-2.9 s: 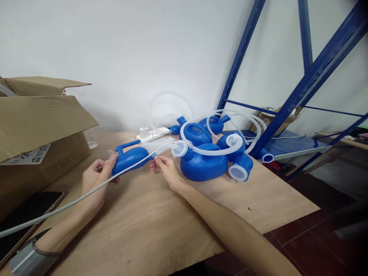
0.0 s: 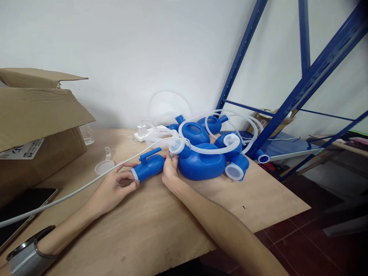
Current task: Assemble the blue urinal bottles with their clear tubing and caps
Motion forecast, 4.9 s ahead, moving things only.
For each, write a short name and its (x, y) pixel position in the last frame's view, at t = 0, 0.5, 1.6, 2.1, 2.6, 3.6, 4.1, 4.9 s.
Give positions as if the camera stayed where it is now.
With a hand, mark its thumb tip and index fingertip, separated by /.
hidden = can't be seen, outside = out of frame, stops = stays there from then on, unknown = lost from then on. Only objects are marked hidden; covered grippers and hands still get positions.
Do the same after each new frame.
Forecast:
small blue urinal funnel with handle: (149, 166) (149, 166) (151, 163) (143, 171) (141, 174) (138, 173) (143, 172) (128, 166)
translucent white ring: (135, 175) (134, 175) (131, 177) (124, 176) (116, 175) stops
left hand: (143, 181)/(138, 187) (138, 181)/(135, 187) (134, 178)/(125, 184) (142, 183)/(136, 161) (143, 181)/(133, 169) (138, 179)/(130, 169) (128, 183)/(136, 174) (128, 163)/(119, 166)

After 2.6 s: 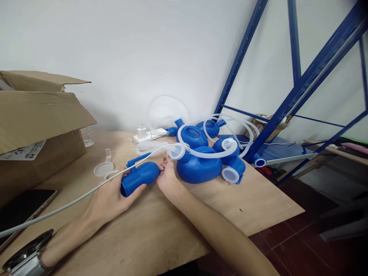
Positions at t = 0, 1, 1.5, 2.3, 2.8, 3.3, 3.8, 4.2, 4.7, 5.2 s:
small blue urinal funnel with handle: (141, 176) (137, 175) (142, 175) (128, 168) (130, 164) (130, 162) (115, 162) stops
coiled clear corrugated tube: (156, 139) (155, 136) (157, 134) (156, 137) (157, 146) stops
clear connector cap with strap: (177, 151) (177, 151) (177, 151) (177, 151) (177, 151) (177, 151) (179, 148) (174, 150) (170, 151) (168, 153)
left hand: (142, 183)/(132, 172) (137, 182)/(130, 172) (127, 185)/(135, 177) (128, 166)/(118, 168) (127, 172)/(120, 157) (129, 174)/(129, 159) (177, 162)/(179, 148) (168, 154)/(173, 146) (161, 154)/(169, 149) (171, 162)/(173, 145)

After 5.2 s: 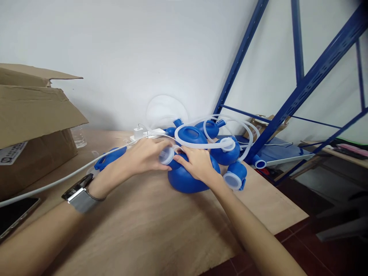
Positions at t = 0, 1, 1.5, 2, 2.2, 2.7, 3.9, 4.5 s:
clear connector cap with strap: (167, 156) (149, 160) (146, 182) stops
white charging cable: (86, 166) (86, 166) (86, 166) (94, 162) (95, 146) (83, 125) (110, 179) (126, 200)
left hand: (170, 165)/(173, 146) (152, 173)/(158, 150) (150, 171)/(153, 150) (166, 159)/(161, 172) (160, 136)/(165, 145) (126, 93)/(138, 82) (137, 151)/(156, 139) (149, 129)/(148, 132)

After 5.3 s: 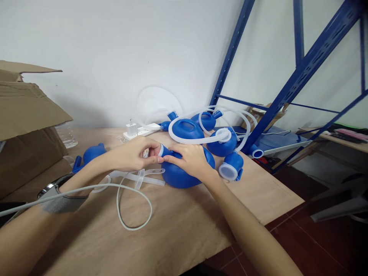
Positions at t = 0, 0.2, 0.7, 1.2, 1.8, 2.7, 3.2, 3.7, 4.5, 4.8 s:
left hand: (166, 160)/(151, 160) (162, 160)/(146, 161) (153, 159)/(152, 162) (152, 161)/(150, 162) (156, 166)/(151, 161) (163, 150)/(154, 155) (162, 149)/(153, 157) (162, 157)/(155, 161) (163, 150)/(151, 158) (158, 154)/(152, 161)
right hand: (161, 157)/(168, 152) (159, 158)/(167, 154) (158, 159)/(166, 153) (157, 159)/(166, 153) (157, 159)/(166, 153) (155, 161)/(162, 150) (151, 161)/(162, 152) (156, 156)/(161, 153) (156, 157)/(161, 151) (154, 160)/(159, 152)

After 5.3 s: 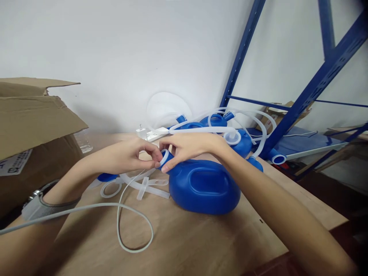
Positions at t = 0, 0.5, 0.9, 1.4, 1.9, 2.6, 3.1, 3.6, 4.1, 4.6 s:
large blue urinal bottle: (204, 186) (199, 188) (197, 189) (193, 190) (193, 194) (193, 204) (195, 204) (194, 204) (194, 209) (196, 213)
left hand: (159, 164)/(160, 166) (151, 164)/(155, 165) (152, 165)/(157, 168) (142, 169)/(142, 165) (132, 179)/(136, 164) (145, 162)/(127, 164) (148, 163)/(133, 159) (145, 160)/(145, 152) (155, 173)/(147, 167) (172, 159)/(150, 168)
right hand: (163, 172)/(160, 158) (158, 181)/(153, 163) (154, 177)/(153, 160) (141, 171)/(159, 167) (136, 161)/(149, 165) (135, 158)/(149, 164) (144, 159)/(152, 163) (144, 156)/(149, 161) (155, 174)/(146, 156) (155, 182)/(167, 181)

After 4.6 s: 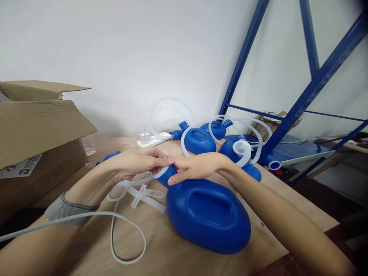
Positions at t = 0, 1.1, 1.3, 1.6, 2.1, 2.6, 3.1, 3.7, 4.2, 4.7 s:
large blue urinal bottle: (208, 215) (207, 215) (207, 215) (208, 216) (208, 215) (203, 199) (196, 185) (195, 183) (194, 171) (190, 170)
left hand: (184, 164)/(162, 172) (176, 164)/(170, 167) (174, 165)/(168, 168) (176, 164)/(167, 170) (164, 170)/(166, 175) (159, 185)/(159, 184) (161, 198)/(155, 196) (164, 196)/(160, 197) (138, 182)/(140, 181) (118, 199)/(132, 178)
right hand: (166, 186)/(176, 185) (177, 176)/(168, 181) (177, 172)/(165, 176) (173, 172)/(161, 169) (177, 173)/(167, 179) (167, 200)/(151, 163) (146, 202)/(156, 169) (150, 202)/(155, 169) (162, 187)/(161, 156) (166, 173)/(168, 150)

